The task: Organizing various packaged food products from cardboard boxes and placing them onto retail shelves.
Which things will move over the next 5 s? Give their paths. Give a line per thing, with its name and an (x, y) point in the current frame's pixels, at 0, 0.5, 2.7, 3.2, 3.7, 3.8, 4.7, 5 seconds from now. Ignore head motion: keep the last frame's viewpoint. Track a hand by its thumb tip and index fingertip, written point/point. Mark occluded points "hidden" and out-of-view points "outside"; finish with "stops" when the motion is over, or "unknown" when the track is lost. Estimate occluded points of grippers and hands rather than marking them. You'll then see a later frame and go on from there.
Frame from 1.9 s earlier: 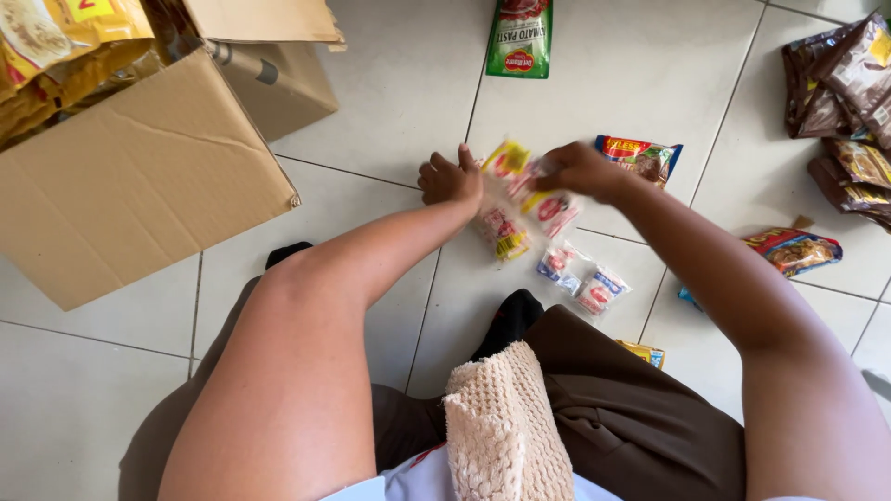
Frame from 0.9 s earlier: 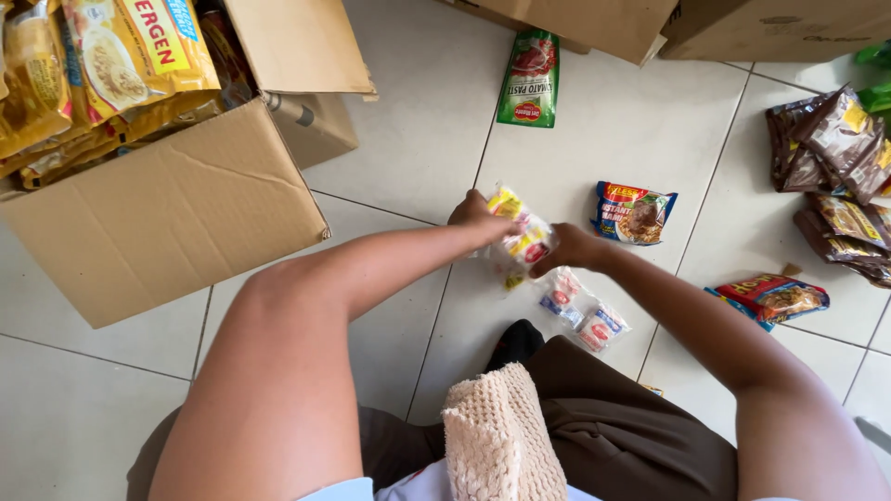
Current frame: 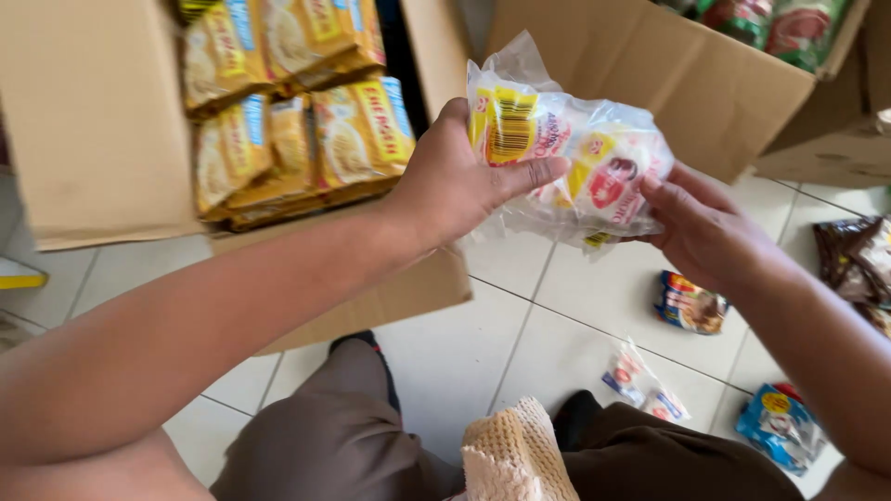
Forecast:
clear packs of yellow-and-white seasoning sachets: (568, 156) outside outside stops
green tomato paste pouch: (632, 167) (632, 167) (632, 167) (636, 175) (638, 180) (645, 183) (661, 212) (634, 229)
left hand: (555, 160)/(519, 122) outside outside (709, 104)/(689, 108) (648, 203)/(623, 180) (643, 202)/(615, 175) (677, 234)/(642, 200) (625, 238)/(606, 219)
right hand: (654, 174)/(614, 161) outside outside (702, 101)/(683, 98) (668, 207)/(666, 198) (663, 208)/(662, 198) (674, 206)/(669, 213) (661, 220)/(650, 225)

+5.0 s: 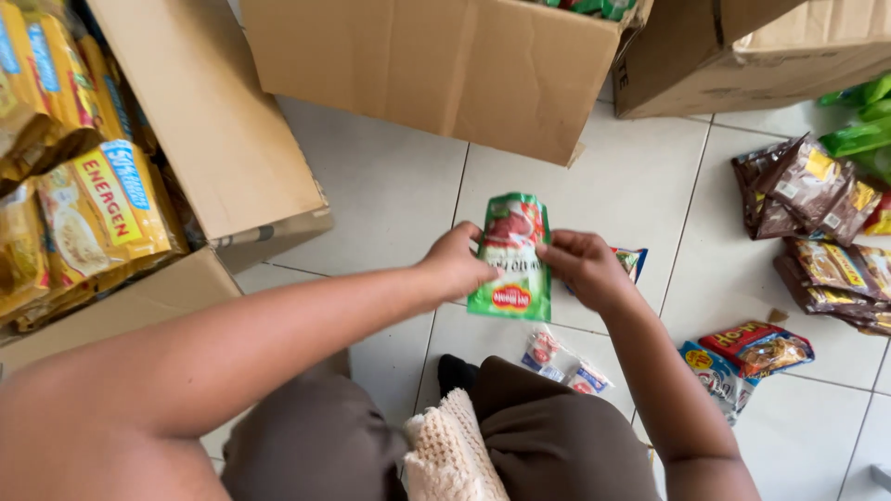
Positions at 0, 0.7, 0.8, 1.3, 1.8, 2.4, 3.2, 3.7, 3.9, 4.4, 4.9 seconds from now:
green tomato paste pouch: (511, 257) outside outside outside outside stops
blue instant mami noodle packet: (626, 266) (626, 266) (626, 266) (626, 266) (626, 266) (626, 266) (579, 272) (589, 299) (590, 283) (559, 294) (559, 294)
clear pack of blue-and-white Ajinomoto sachets: (564, 363) (564, 363) (564, 363) (564, 363) (564, 363) (564, 363) (564, 363) (564, 363) (564, 363) (606, 320) (619, 282)
left hand: (499, 270)/(486, 240) outside outside (439, 9)/outside (472, 33)/outside (568, 249)/(570, 211) (564, 258)/(550, 249) (571, 284)/(567, 275) (568, 274)/(564, 263) (517, 306)/(522, 274) (503, 250)/(509, 241)
right hand: (540, 246)/(531, 248) outside outside outside outside (612, 229)/(616, 217) (576, 286)/(579, 284) (587, 322)/(589, 312) (590, 317)/(597, 304) (550, 333)/(573, 323) (569, 303)/(573, 291)

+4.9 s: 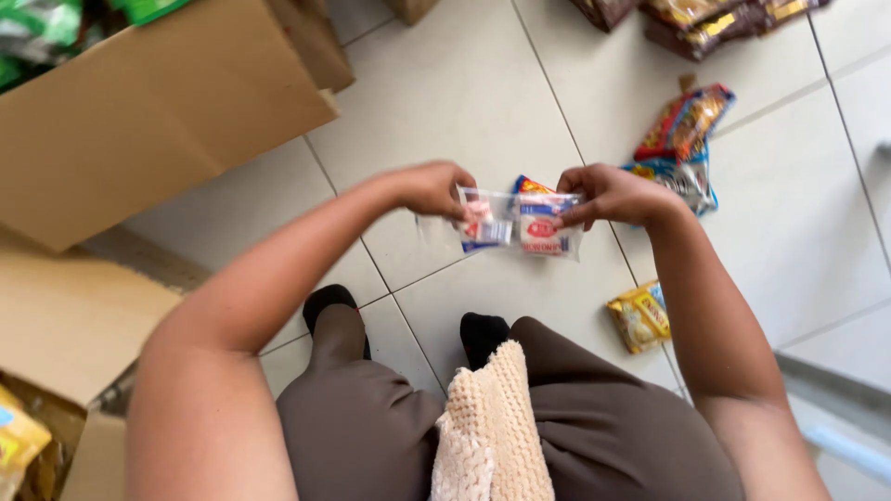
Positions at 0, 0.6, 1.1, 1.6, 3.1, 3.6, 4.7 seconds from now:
clear pack of blue-and-white Ajinomoto sachets: (512, 223) (28, 334) outside outside hidden hidden hidden
light blue Bear Brand milk pouch: (678, 181) (678, 181) (678, 181) (678, 181) (678, 181) (675, 215) (633, 210)
left hand: (465, 221)/(469, 207) (38, 291)/(43, 251) unknown
right hand: (558, 228)/(557, 212) (183, 230)/(166, 191) outside outside (553, 266)/(544, 253) (713, 243)/(716, 237) (694, 227)/(702, 220)

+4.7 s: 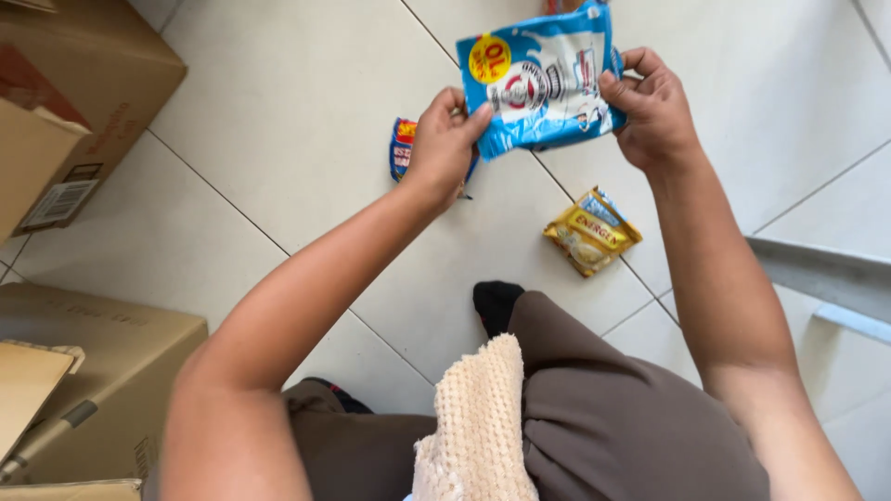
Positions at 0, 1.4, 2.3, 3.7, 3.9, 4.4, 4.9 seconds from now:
light blue Bear Brand milk pouch: (540, 81) outside outside hidden hidden hidden hidden
yellow Energen sachet: (592, 232) (592, 232) (592, 232) (592, 232) (592, 232) (560, 220) (523, 191)
left hand: (489, 106)/(481, 109) outside outside (365, 274)/(346, 190) (455, 171)/(426, 120) (541, 215)/(519, 212) (514, 188)/(495, 186)
right hand: (605, 76)/(615, 62) outside outside (385, 172)/(365, 134) (492, 135)/(492, 103) (566, 209)/(573, 171) (536, 174)/(547, 159)

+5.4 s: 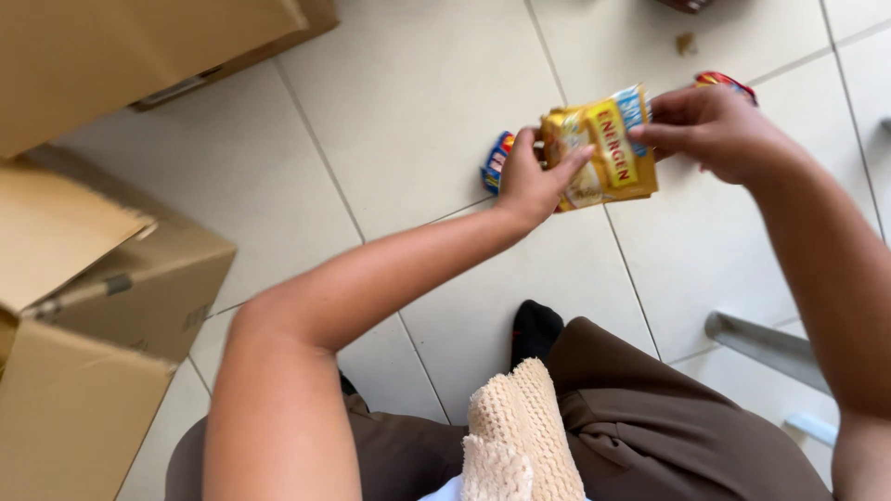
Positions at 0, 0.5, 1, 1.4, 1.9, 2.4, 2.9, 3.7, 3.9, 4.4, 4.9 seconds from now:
blue instant mami noodle packet: (501, 163) (501, 163) (501, 163) (501, 163) (501, 163) (501, 163) (537, 208) (624, 202) (661, 197) (698, 176) (710, 160)
yellow Energen sachet: (600, 150) (213, 181) outside (91, 367) outside stops
red Ho-Mi noodle packet: (725, 86) (725, 86) (725, 86) (725, 86) (725, 86) (725, 86) (725, 86) (725, 86) (725, 86) outside outside
left hand: (590, 151)/(554, 138) (166, 226)/(106, 164) outside outside outside (538, 250)/(523, 219) (526, 205)/(496, 178) (636, 176)/(645, 172) (682, 173)/(691, 169) (742, 147)/(737, 121) (716, 126)/(680, 121)
right hand: (632, 139)/(629, 132) (248, 144)/(235, 91) outside outside (20, 338)/(60, 350) (519, 181)/(500, 180) (556, 212)/(570, 199) (627, 231)/(626, 229) (652, 233)/(652, 233) (683, 210)/(670, 208) (747, 180)/(714, 163)

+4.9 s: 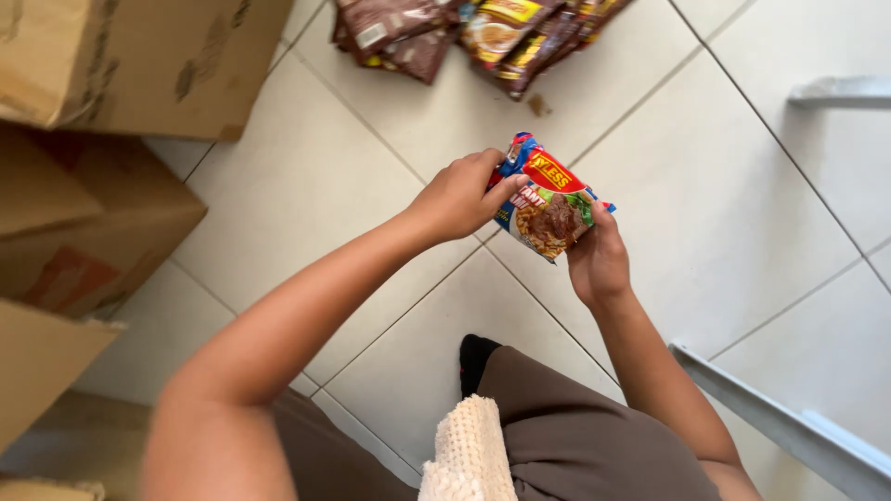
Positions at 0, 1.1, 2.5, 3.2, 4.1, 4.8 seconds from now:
blue instant mami noodle packet: (550, 200) outside outside stops
red Ho-Mi noodle packet: (504, 173) outside outside stops
left hand: (526, 180)/(503, 171) outside outside outside outside outside
right hand: (600, 202)/(571, 182) outside outside outside outside outside

